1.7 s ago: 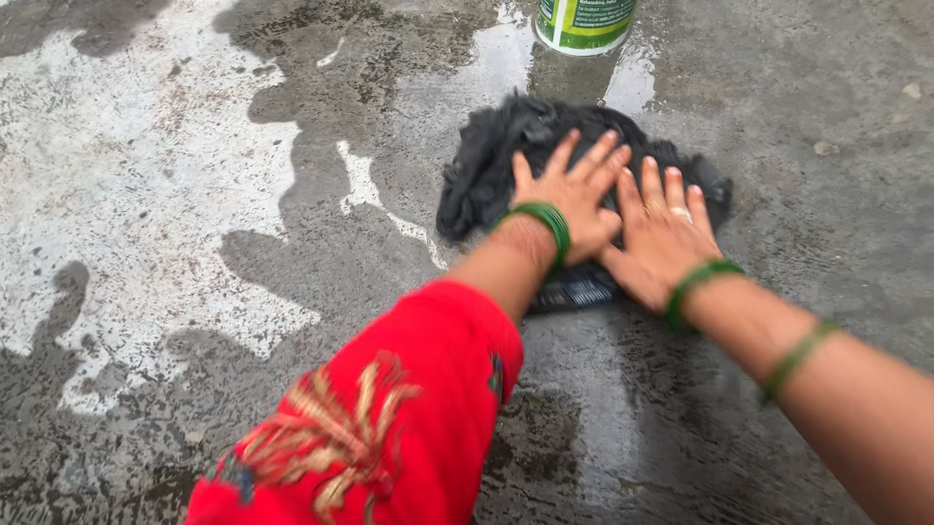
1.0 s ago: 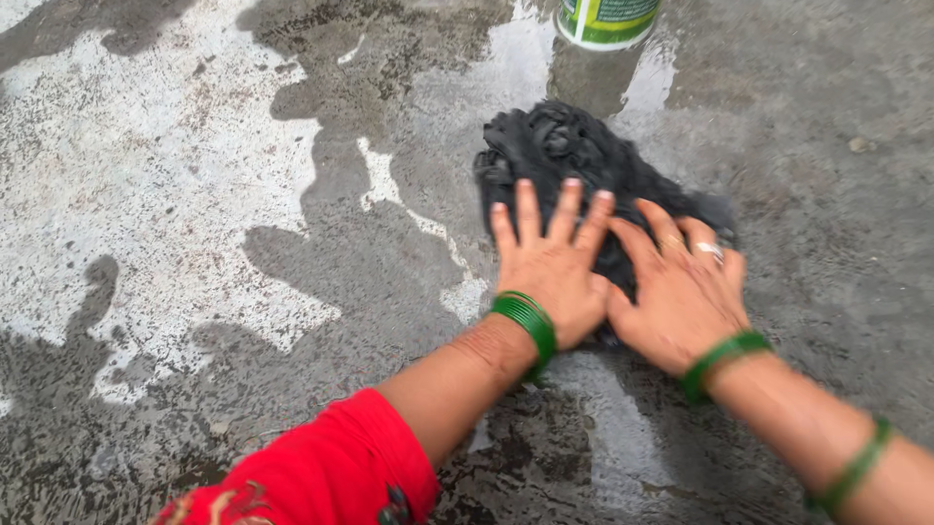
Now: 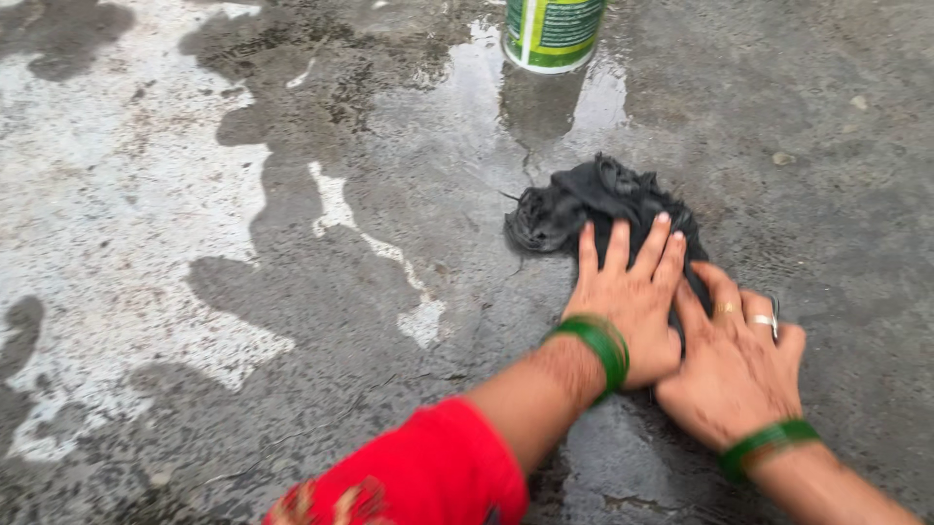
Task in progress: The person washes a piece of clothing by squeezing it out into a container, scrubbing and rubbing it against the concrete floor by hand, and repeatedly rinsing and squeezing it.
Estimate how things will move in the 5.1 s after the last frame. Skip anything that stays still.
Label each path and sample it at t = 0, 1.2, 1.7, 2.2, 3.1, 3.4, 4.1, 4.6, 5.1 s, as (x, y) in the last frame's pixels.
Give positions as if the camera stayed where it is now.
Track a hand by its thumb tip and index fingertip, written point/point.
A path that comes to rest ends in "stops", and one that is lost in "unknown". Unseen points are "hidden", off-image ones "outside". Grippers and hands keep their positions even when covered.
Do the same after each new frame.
dark grey wet cloth: (620, 241) (760, 152) (844, 193) (845, 217) (880, 206) (928, 191) outside (854, 178) (842, 177)
left hand: (663, 327)/(667, 227) (813, 203)/(828, 125) (900, 265)/(928, 193) (895, 306)/(912, 229) (840, 345)/(860, 274) outside outside (804, 223)/(839, 169) (815, 193)/(840, 136)
right hand: (661, 368)/(670, 273) (800, 244)/(819, 160) (858, 294)/(918, 226) (853, 342)/(917, 266) outside outside outside (811, 256)/(845, 188) (834, 208)/(856, 157)

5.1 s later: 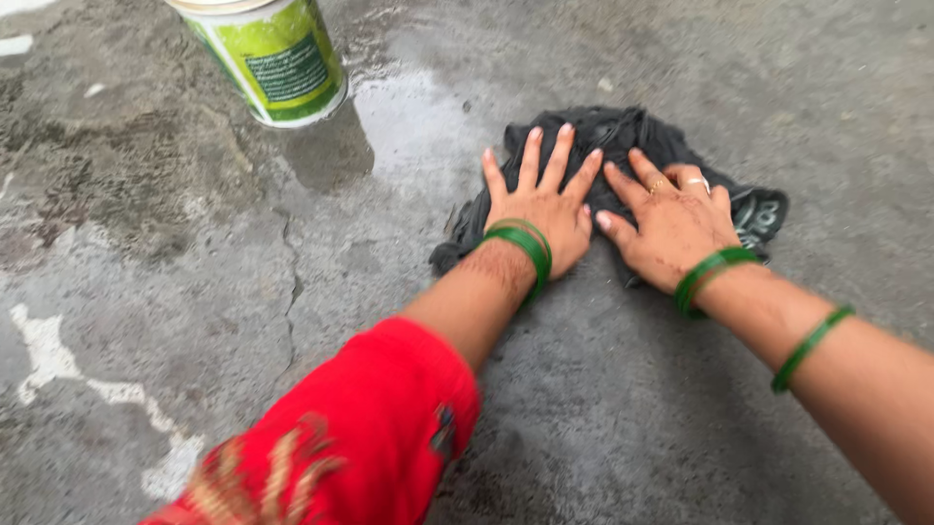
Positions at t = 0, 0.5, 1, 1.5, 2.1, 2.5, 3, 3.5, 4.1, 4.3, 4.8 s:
dark grey wet cloth: (606, 190) (715, 215) (695, 166) (719, 122) (707, 127) (701, 144) (700, 148) outside (657, 157) (535, 188) (408, 361)
left hand: (586, 211)/(594, 151) (719, 241)/(735, 192) (716, 212)/(719, 151) (765, 138)/(766, 78) (741, 162)/(764, 105) (745, 190)/(756, 124) (749, 245)/(710, 148) outside (466, 171)/(404, 84) (245, 210)/(179, 108) (223, 474)/(207, 390)
right hand: (606, 221)/(616, 166) (733, 255)/(748, 205) (720, 214)/(727, 171) (758, 143)/(771, 93) (757, 204)/(760, 145) (764, 219)/(760, 148) (766, 174)/(747, 141) outside/(928, 30) (735, 206)/outside (698, 128)/outside (469, 375)/(440, 203)

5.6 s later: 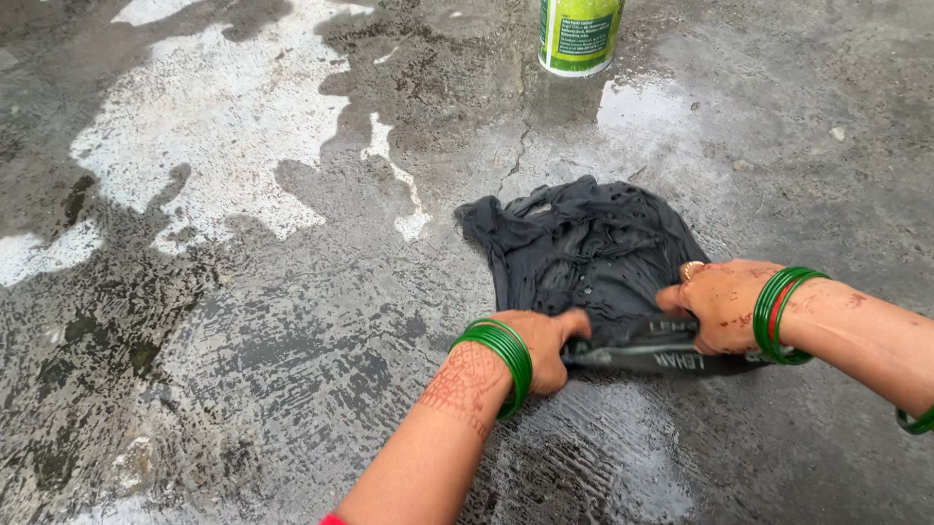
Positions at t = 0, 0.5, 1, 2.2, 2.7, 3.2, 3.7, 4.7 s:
dark grey wet cloth: (598, 274) (590, 297) (599, 253) (597, 333) (560, 239) (671, 257) (594, 278) (704, 270)
left hand: (554, 381)/(583, 336) (599, 280)/(601, 224) (589, 236)/(598, 188) (642, 384)/(600, 299) (590, 257)/(583, 207) (715, 280)/(701, 223) (628, 308)/(600, 245) (762, 288)/(740, 227)
right hand: (699, 351)/(671, 316) (614, 271)/(619, 215) (590, 228)/(607, 172) (648, 381)/(627, 302) (600, 264)/(592, 212) (729, 288)/(718, 232) (642, 313)/(621, 255) (773, 300)/(756, 240)

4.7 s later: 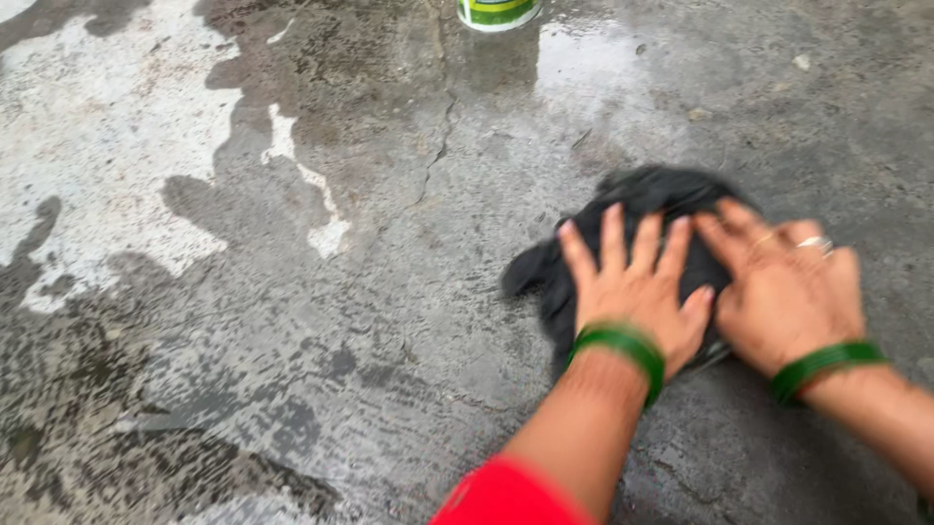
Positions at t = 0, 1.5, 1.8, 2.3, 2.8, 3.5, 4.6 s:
dark grey wet cloth: (642, 270) (745, 191) (687, 185) (755, 140) (749, 115) (803, 81) outside
left hand: (708, 289)/(676, 216) (798, 250)/(791, 157) (735, 235)/(694, 143) (775, 163)/(762, 81) (780, 129)/(760, 46) (816, 65)/(809, 3) outside
right hand: (725, 297)/(699, 225) (805, 213)/(812, 129) (743, 211)/(720, 150) (764, 160)/(800, 81) (782, 129)/(796, 55) (826, 106)/(880, 63) outside

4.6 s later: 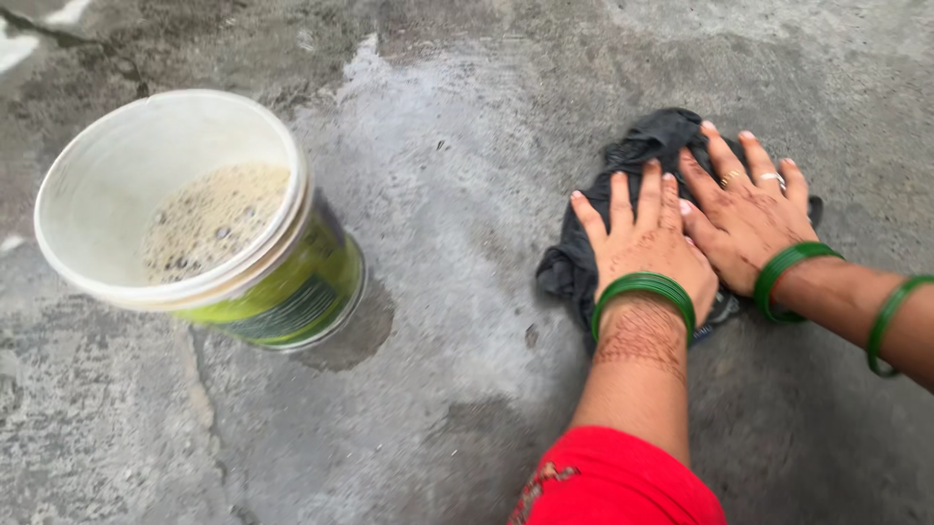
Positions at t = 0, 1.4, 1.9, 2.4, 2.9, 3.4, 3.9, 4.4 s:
dark grey wet cloth: (664, 226) (735, 258) (777, 209) (922, 226) (876, 249) (898, 195) (868, 213) (882, 119)
left hand: (688, 239)/(662, 174) (805, 297)/(785, 219) (833, 233)/(812, 152) outside (918, 282)/(895, 212) outside/(929, 151) (864, 170)/(902, 79) outside
right hand: (684, 209)/(688, 156) (804, 283)/(797, 211) (790, 202)/(798, 150) outside (902, 287)/(904, 218) (888, 205)/(918, 145) (907, 207)/(932, 105) outside

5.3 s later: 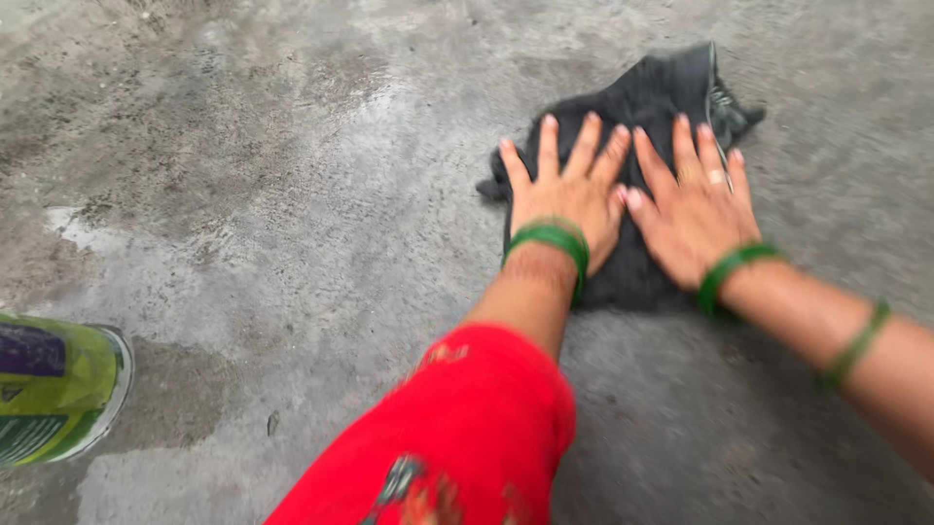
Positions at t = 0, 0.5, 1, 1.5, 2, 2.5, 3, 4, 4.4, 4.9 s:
dark grey wet cloth: (625, 178) (540, 214) (416, 179) (409, 175) (353, 223) (556, 164) (685, 268) (933, 313) (923, 203) (653, 172)
left hand: (619, 193)/(622, 130) (563, 256)/(545, 200) (439, 205)/(412, 155) (439, 182)/(410, 135) (426, 268)/(376, 218) (611, 202)/(584, 132) (789, 352)/(746, 257) outside outside (693, 193)/(692, 137)
right hand: (630, 197)/(644, 132) (573, 302)/(566, 227) (435, 201)/(425, 148) (437, 183)/(434, 135) (422, 276)/(406, 220) (598, 202)/(600, 127) (768, 360)/(768, 269) outside outside (688, 193)/(701, 136)

